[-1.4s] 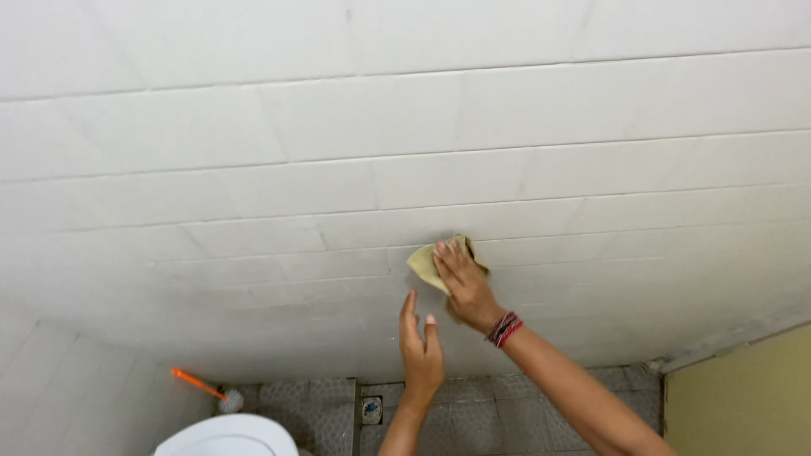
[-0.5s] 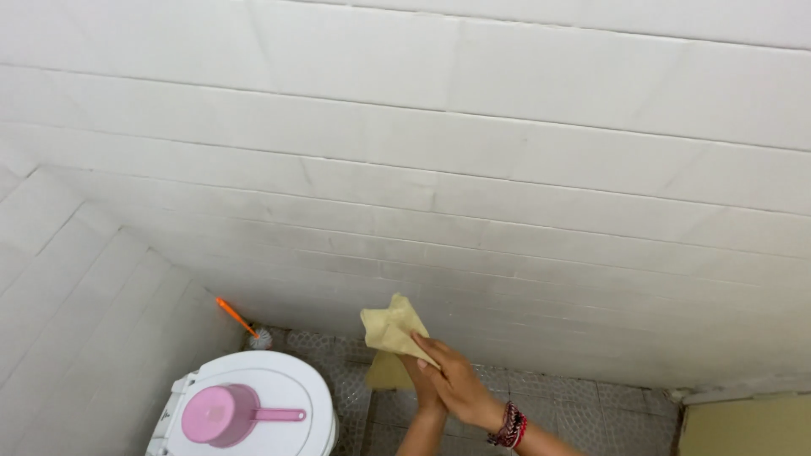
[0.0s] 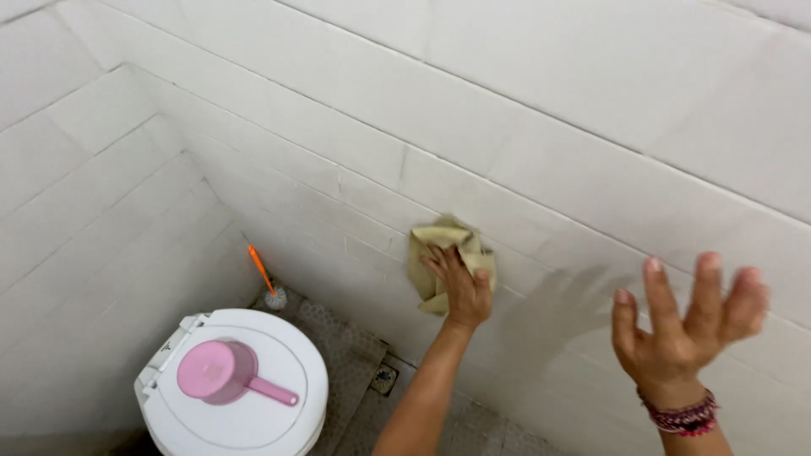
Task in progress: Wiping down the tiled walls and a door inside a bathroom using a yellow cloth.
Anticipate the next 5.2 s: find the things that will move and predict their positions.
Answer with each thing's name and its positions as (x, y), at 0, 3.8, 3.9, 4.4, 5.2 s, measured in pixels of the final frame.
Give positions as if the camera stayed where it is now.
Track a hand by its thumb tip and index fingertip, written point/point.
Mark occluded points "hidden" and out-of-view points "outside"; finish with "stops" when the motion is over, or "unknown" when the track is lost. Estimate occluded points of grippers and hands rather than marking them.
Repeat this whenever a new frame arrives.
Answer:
yellow cloth: (450, 260) (362, 253) (352, 242) (394, 240) (403, 251)
left hand: (477, 275)/(444, 242) (364, 239)/(346, 232) (369, 234)/(341, 225) (431, 248)/(404, 224) (407, 249)/(388, 235)
right hand: (624, 298)/(650, 265) (645, 389)/(651, 380) (587, 408)/(594, 398) (541, 375)/(543, 375) (576, 412)/(576, 407)

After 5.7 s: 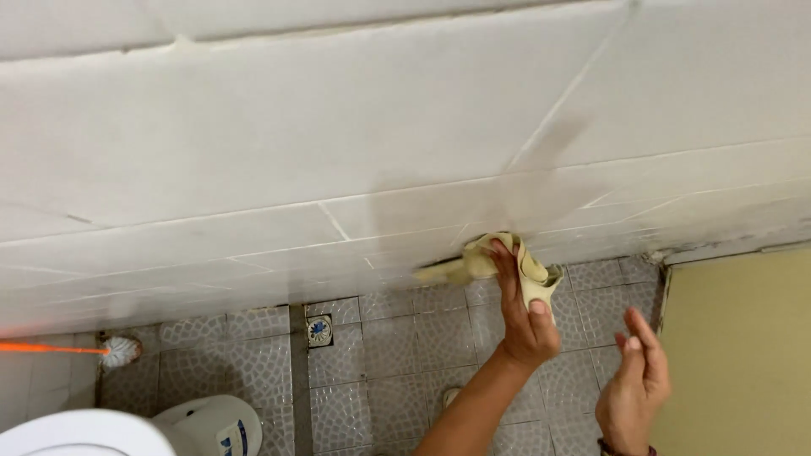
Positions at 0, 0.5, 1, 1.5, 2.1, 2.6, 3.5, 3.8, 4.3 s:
yellow cloth: (501, 263) (574, 298) (641, 272) (692, 268) (716, 277) (545, 293) (539, 279) (375, 392) (399, 394)
left hand: (539, 301)/(510, 247) (543, 322)/(545, 263) (469, 270)/(486, 259) (454, 280)/(470, 263) (436, 269)/(476, 283) (458, 281)/(474, 269) (504, 373)/(474, 288) (376, 407)/(385, 374) (372, 405)/(402, 383)
right hand: (633, 341)/(634, 315) (642, 322)/(599, 270) (627, 267)/(652, 271) (693, 268)/(709, 258) (706, 274)/(690, 263) (568, 299)/(554, 281) (518, 328)/(503, 278) (406, 404)/(402, 385) (421, 442)/(416, 415)

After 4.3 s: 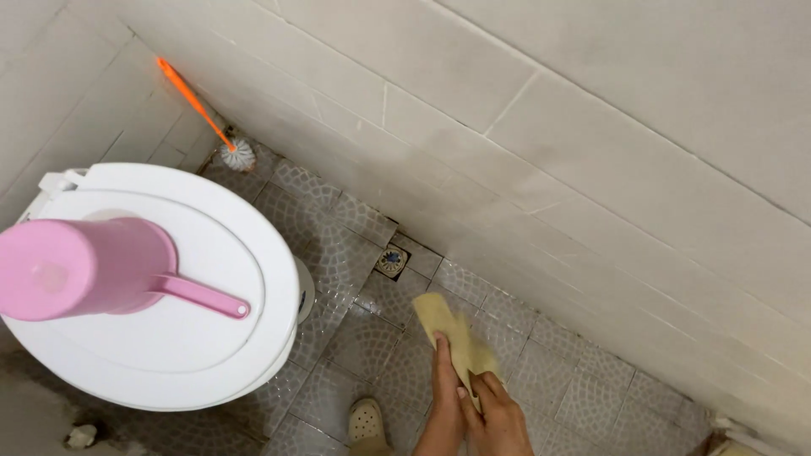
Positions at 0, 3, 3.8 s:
yellow cloth: (456, 342) (335, 197) (502, 325)
left hand: (429, 335)/(456, 336) (350, 206)/(358, 201) (468, 322)/(487, 308)
right hand: (461, 393)/(465, 368) (635, 416)/(638, 393) (442, 398)/(441, 390)

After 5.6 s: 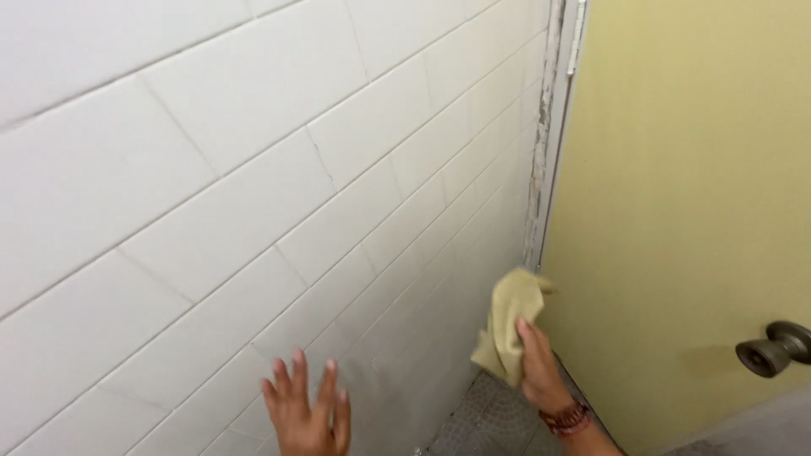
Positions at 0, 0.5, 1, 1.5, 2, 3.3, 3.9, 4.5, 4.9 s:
yellow cloth: (509, 323) (368, 166) (306, 183) (394, 148) (372, 171) (216, 200) (242, 250) (219, 257) (248, 238)
left hand: (338, 389)/(326, 363) (263, 287)/(216, 272) (269, 305)/(210, 278) (255, 307)/(186, 279) (208, 316)/(152, 276) (211, 337)/(130, 276) (205, 339)/(117, 287) (203, 351)/(93, 313) (205, 332)/(98, 300)
right hand: (519, 324)/(504, 308) (336, 196)/(338, 157) (274, 246)/(265, 202) (370, 149)/(381, 136) (354, 160)/(375, 136) (178, 248)/(161, 193) (205, 284)/(193, 236) (164, 297)/(149, 253) (192, 294)/(211, 225)

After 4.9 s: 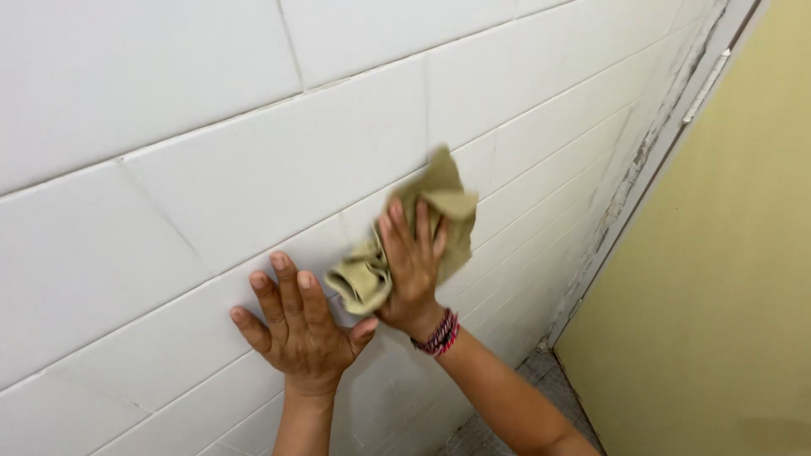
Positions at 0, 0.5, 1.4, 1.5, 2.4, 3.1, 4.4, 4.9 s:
yellow cloth: (412, 237) (475, 199) (599, 146) (589, 138) (606, 100) (668, 85) (630, 137) (597, 217)
left hand: (371, 318)/(301, 272) (368, 296)/(320, 250) (392, 280)/(353, 237) (477, 260)/(451, 209) (485, 215)/(459, 180) (470, 217)/(449, 179) (589, 144)/(592, 106) (590, 144)/(595, 103)
right hand: (348, 276)/(387, 219) (438, 197)/(470, 156) (550, 131)/(591, 98) (549, 127)/(590, 89) (549, 118)/(595, 67) (643, 82)/(672, 54) (631, 111)/(638, 99) (613, 191)/(604, 191)

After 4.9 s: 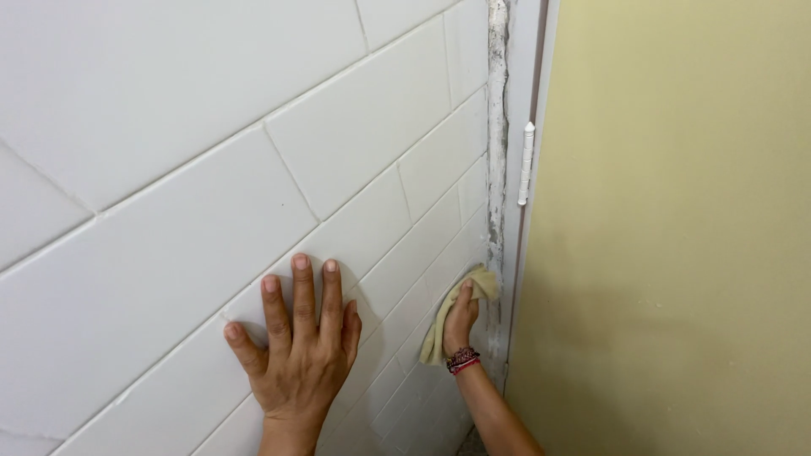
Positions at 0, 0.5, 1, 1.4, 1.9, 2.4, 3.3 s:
yellow cloth: (456, 310) (436, 285) (379, 341) (438, 305) (358, 422) (394, 403) (384, 438)
left hand: (347, 305)/(327, 258) (365, 322)/(324, 262) (380, 331)/(329, 261) (374, 320)/(327, 257) (377, 331)/(349, 275) (293, 430)/(315, 437) outside/(310, 421)
right hand: (464, 278)/(460, 272) (385, 302)/(406, 257) (352, 365)/(356, 308) (453, 281)/(430, 290) (313, 438)/(318, 389) (375, 407)/(384, 382) (371, 431)/(402, 391)

